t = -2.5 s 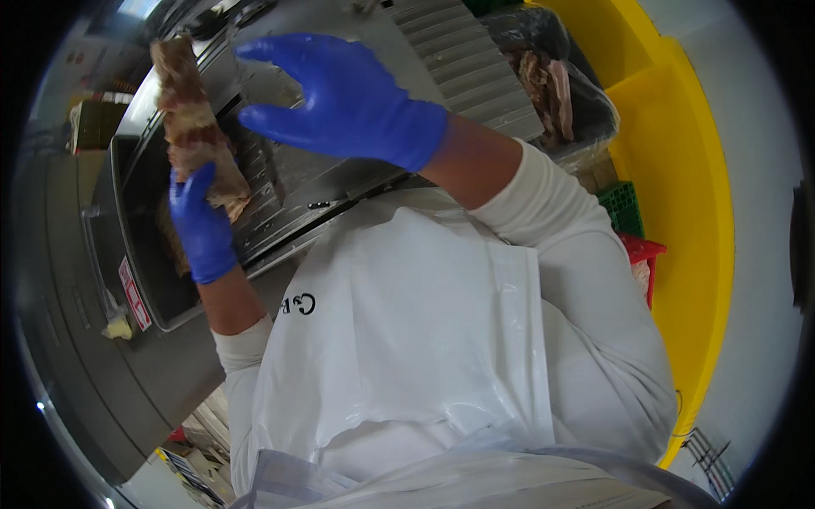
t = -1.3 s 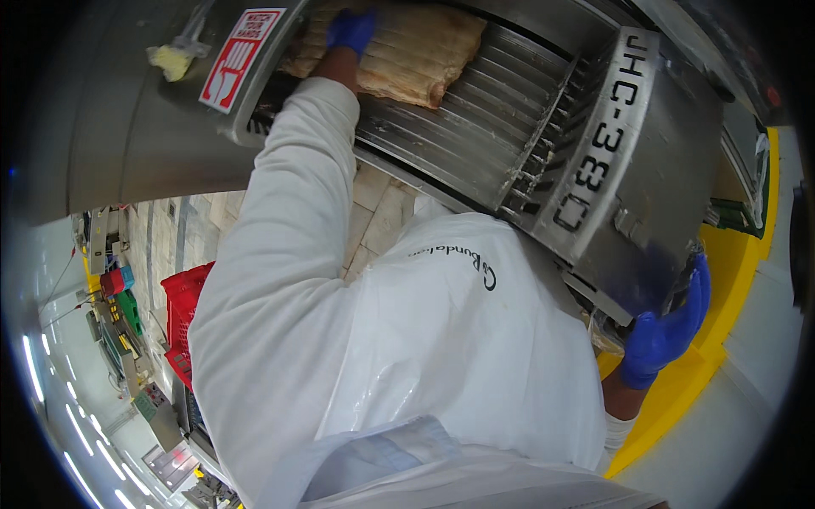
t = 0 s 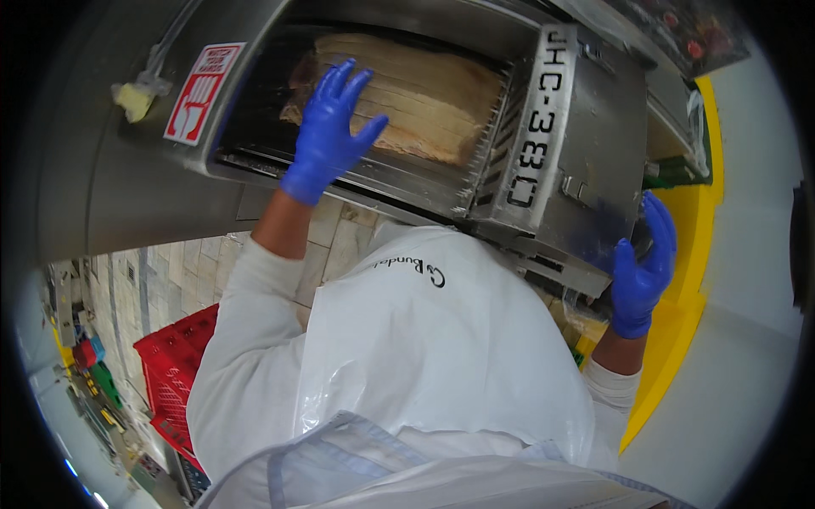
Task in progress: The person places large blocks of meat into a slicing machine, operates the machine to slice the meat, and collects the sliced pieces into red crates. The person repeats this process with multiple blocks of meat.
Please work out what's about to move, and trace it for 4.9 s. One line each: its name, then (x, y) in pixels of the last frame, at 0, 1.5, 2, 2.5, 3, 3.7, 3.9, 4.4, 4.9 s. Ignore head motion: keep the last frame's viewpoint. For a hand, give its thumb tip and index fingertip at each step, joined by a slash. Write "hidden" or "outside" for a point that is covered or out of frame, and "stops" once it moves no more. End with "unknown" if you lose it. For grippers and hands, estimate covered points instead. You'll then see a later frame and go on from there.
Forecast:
scored pork belly slab: (397, 99) (379, 100) stops
left hand: (376, 113)/(362, 69) (226, 78)/(204, 65) (220, 78)/(189, 59) (252, 76)/(217, 53) (288, 86)/(249, 55) (358, 93)/(321, 53) (361, 91)/(326, 54) (366, 97)/(331, 65) (328, 63)/(284, 39)
right hand: (624, 234)/(647, 199) outside outside outside outside (642, 11)/(643, 2) (642, 17)/outside (653, 40)/(661, 24) (545, 126)/(536, 106)

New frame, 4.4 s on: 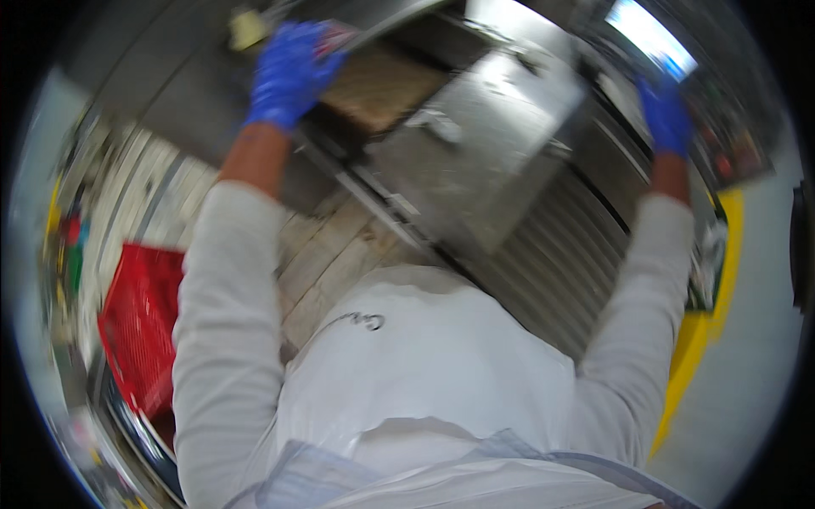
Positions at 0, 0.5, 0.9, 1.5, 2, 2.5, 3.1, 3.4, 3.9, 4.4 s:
left hand: (346, 50)/(333, 24) (347, 35)/(330, 13) (347, 35)/(330, 11) (344, 37)/(323, 14) (342, 38)/(321, 13) (342, 36)/(328, 16) (294, 30)/(294, 14) stops
right hand: (648, 88)/(664, 78) (505, 133)/(507, 122) (513, 168)/(511, 168) (574, 209)/(561, 213) (572, 216)/(561, 221) (569, 229)/(568, 222) (557, 206)/(547, 212) stops

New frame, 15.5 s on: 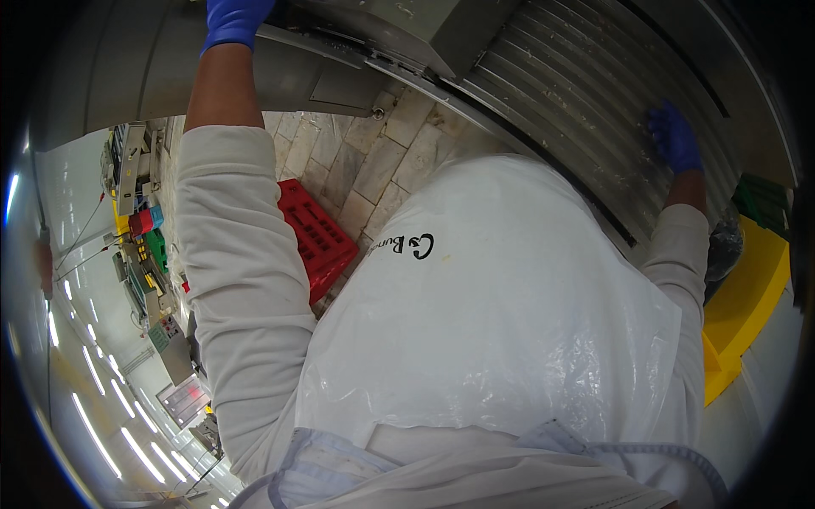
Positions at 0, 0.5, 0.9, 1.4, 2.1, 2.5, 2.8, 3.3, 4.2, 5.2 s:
scored pork belly slab with reddish patch: hidden hidden hidden hidden (487, 362) (493, 364) (489, 359) (490, 338) (486, 338) (485, 360)
left hand: outside outside outside outside outside (436, 44)/outside (531, 199)/(563, 182) (549, 364)/(566, 365) (481, 227)/(491, 212) (522, 337)/(536, 335)
right hand: (665, 106)/(657, 100) (664, 104)/(655, 101) (669, 105)/(660, 102) (702, 206)/(700, 194) (506, 368)/(506, 366) (437, 371)/(437, 372) (445, 375)/(442, 373) (429, 363)/(425, 358) (442, 360)/(439, 353) (423, 366)/(417, 356)

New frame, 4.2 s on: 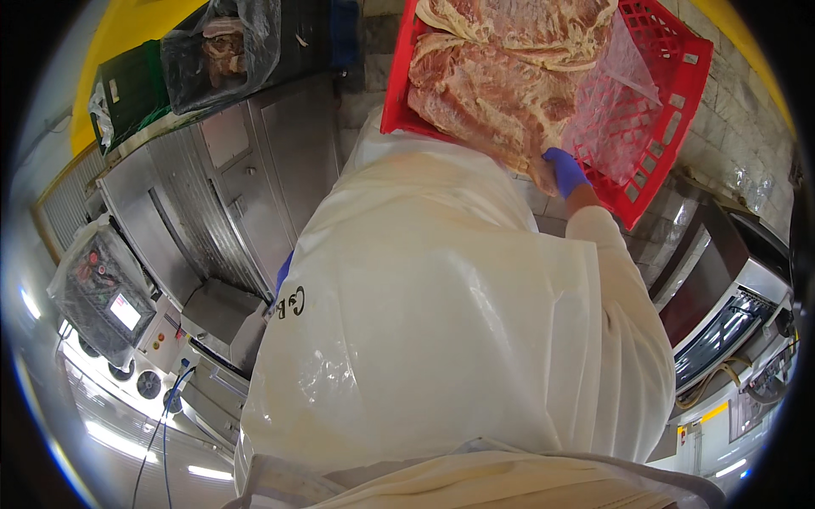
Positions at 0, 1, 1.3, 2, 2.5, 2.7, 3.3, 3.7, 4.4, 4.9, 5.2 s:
scored pork belly slab with reddish patch: (490, 102) (489, 108) (489, 106) (465, 80) (374, 81) (370, 81) (379, 79) (383, 112) (231, 256) (222, 273) (219, 274)
left hand: (301, 252)/(298, 243) (320, 182)/(316, 161) (313, 216)/(308, 203) (385, 167)/(388, 116) (360, 111)/(344, 86) (346, 101)/(334, 87) (309, 79)/(310, 77) (318, 135)/(323, 128) (243, 290)/(247, 268) (261, 290)/(261, 278) (254, 286)/(257, 272)
right hand: (545, 153)/(540, 159) (537, 196)/(531, 205) (543, 161)/(530, 164) (476, 135)/(481, 152) (475, 81)/(471, 86) (488, 84)/(489, 96) (486, 51)/(483, 75) (495, 69)/(489, 77) (174, 247)/(169, 231) (244, 232)/(271, 219) (231, 230)/(246, 225)

